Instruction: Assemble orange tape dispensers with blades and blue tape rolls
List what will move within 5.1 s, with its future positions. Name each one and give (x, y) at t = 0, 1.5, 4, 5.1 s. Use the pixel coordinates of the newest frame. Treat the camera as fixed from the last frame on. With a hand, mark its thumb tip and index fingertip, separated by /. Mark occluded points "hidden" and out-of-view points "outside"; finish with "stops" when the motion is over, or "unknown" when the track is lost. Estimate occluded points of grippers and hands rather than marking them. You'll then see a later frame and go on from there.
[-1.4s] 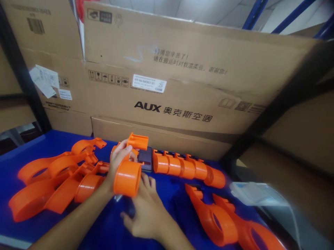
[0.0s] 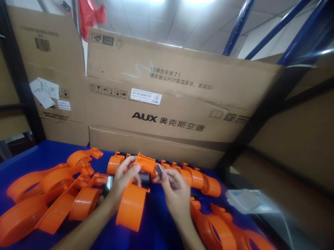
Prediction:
orange tape dispenser frame: (135, 194) (143, 193) (141, 191) (151, 204)
silver metal blade: (159, 171) (160, 164) (147, 157) (154, 166)
black plastic blade guard: hidden hidden (154, 185) (155, 170)
left hand: (140, 163)/(142, 160) (147, 167)/(148, 166) (143, 164)/(142, 160) (156, 179)/(152, 166)
right hand: (162, 172)/(160, 174) (169, 169)/(166, 166) (150, 187)/(150, 184) (164, 177)/(161, 167)

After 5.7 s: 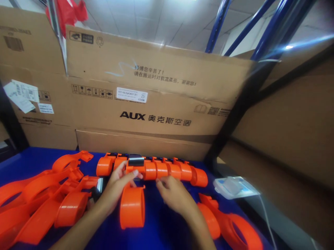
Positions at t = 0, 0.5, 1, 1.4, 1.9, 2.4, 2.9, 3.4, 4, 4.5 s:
orange tape dispenser frame: (133, 197) (133, 196) (131, 194) (131, 195) (133, 196) (136, 201) (138, 203) (142, 204) (137, 202) (136, 201)
silver metal blade: (136, 156) (136, 158) (134, 157) (135, 157) (135, 156) (139, 164) (140, 165) (139, 169) (136, 164) (136, 164)
black plastic blade guard: (136, 162) (136, 163) (134, 161) (135, 162) (135, 163) (139, 168) (140, 170) (139, 173) (136, 169) (136, 168)
blue plastic dispenser part: hidden hidden (154, 193) (153, 195) (163, 172) (158, 171) (156, 177) (150, 180) (153, 173) (153, 171)
left hand: (138, 169)/(137, 165) (139, 171)/(135, 163) (136, 167)/(133, 160) (137, 168)/(133, 160) (138, 169)/(135, 163) (142, 172)/(139, 165) (142, 173)/(141, 165) (147, 184)/(142, 170) (142, 172)/(139, 166) (141, 171)/(140, 166)
right hand: (157, 179)/(162, 192) (150, 192)/(148, 197) (154, 198)/(151, 191) (154, 201)/(148, 194) (156, 169)/(157, 173) (153, 168)/(155, 163) (156, 164)/(153, 167) (152, 171)/(151, 173) (151, 170)/(152, 165) (152, 170)/(156, 170)

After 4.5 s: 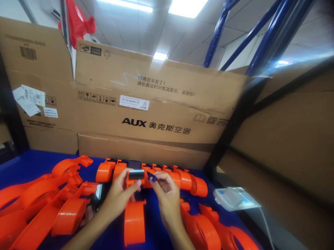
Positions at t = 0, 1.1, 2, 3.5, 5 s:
orange tape dispenser frame: (135, 210) (133, 213) (133, 221) (129, 207) (144, 193)
blue plastic dispenser part: (152, 179) (145, 184) (142, 184) (146, 182) (144, 173)
left hand: (141, 179)/(139, 174) (143, 182)/(141, 176) (146, 186)/(149, 178) (131, 169)/(139, 168) (135, 176)/(133, 165)
right hand: (152, 178)/(155, 178) (146, 187)/(150, 193) (147, 182)/(151, 181) (152, 176)/(153, 185) (150, 177)/(150, 168)

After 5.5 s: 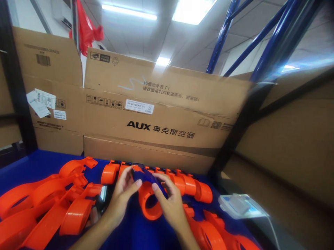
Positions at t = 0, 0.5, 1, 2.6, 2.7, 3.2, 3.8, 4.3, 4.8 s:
orange tape dispenser frame: (149, 194) (150, 194) (150, 195) (134, 180) (136, 176) (148, 185) (91, 162) (96, 170) (95, 170)
blue plastic dispenser part: (148, 177) (150, 175) (149, 176) (149, 188) (150, 187) (160, 174) (104, 151) hidden hidden
left hand: (141, 178)/(137, 166) (138, 175)/(137, 165) (140, 177)/(137, 166) (139, 180)/(135, 164) (140, 184)/(136, 163) (148, 190)/(145, 170) (95, 155)/(89, 156) (107, 158)/(98, 161) (85, 161)/(81, 159)
right hand: (154, 182)/(153, 173) (158, 181)/(157, 173) (154, 182)/(153, 173) (147, 196)/(152, 174) (149, 194)/(156, 172) unknown

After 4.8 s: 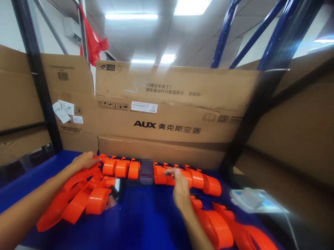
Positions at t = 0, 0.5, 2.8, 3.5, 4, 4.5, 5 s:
orange tape dispenser frame: (92, 162) (111, 152) hidden (108, 162) (134, 173) (136, 184) (134, 184)
silver metal blade: hidden hidden hidden (139, 173) (160, 165) (159, 171) (163, 168)
left hand: (101, 158)/(98, 157) (115, 148)/(112, 144) unknown
right hand: (178, 169)/(165, 170) (175, 170)/(165, 166) (122, 198)/(119, 194) (138, 174)/(135, 175) (168, 167)/(164, 166) (158, 176)/(157, 169) (158, 171)/(159, 166)

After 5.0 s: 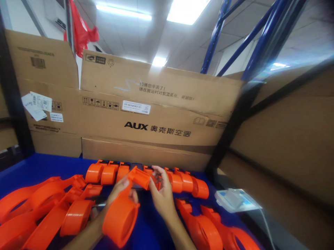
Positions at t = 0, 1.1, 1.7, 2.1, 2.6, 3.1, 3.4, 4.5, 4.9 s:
orange tape dispenser frame: (125, 207) (133, 204) (135, 202) (134, 202) (122, 192) (125, 193) (126, 193) (128, 204) (130, 206)
silver metal blade: (154, 173) (155, 172) (149, 169) (144, 169) (130, 161) (130, 161) (130, 161) (134, 167) (134, 169)
black plastic blade guard: hidden hidden hidden hidden hidden (140, 198) (147, 181) (134, 172) (134, 174)
left hand: (129, 178)/(139, 183) (136, 177)/(138, 179) (135, 176)/(137, 181) (135, 176)/(136, 186) (127, 169)/(126, 183) unknown
right hand: (149, 177)/(151, 171) (155, 172)/(153, 175) (157, 172)/(155, 169) (150, 178)/(145, 171) (147, 182)/(141, 176) (140, 202)/(141, 198) (144, 185)/(144, 183) (150, 225)/(149, 209) (146, 216)/(147, 207)

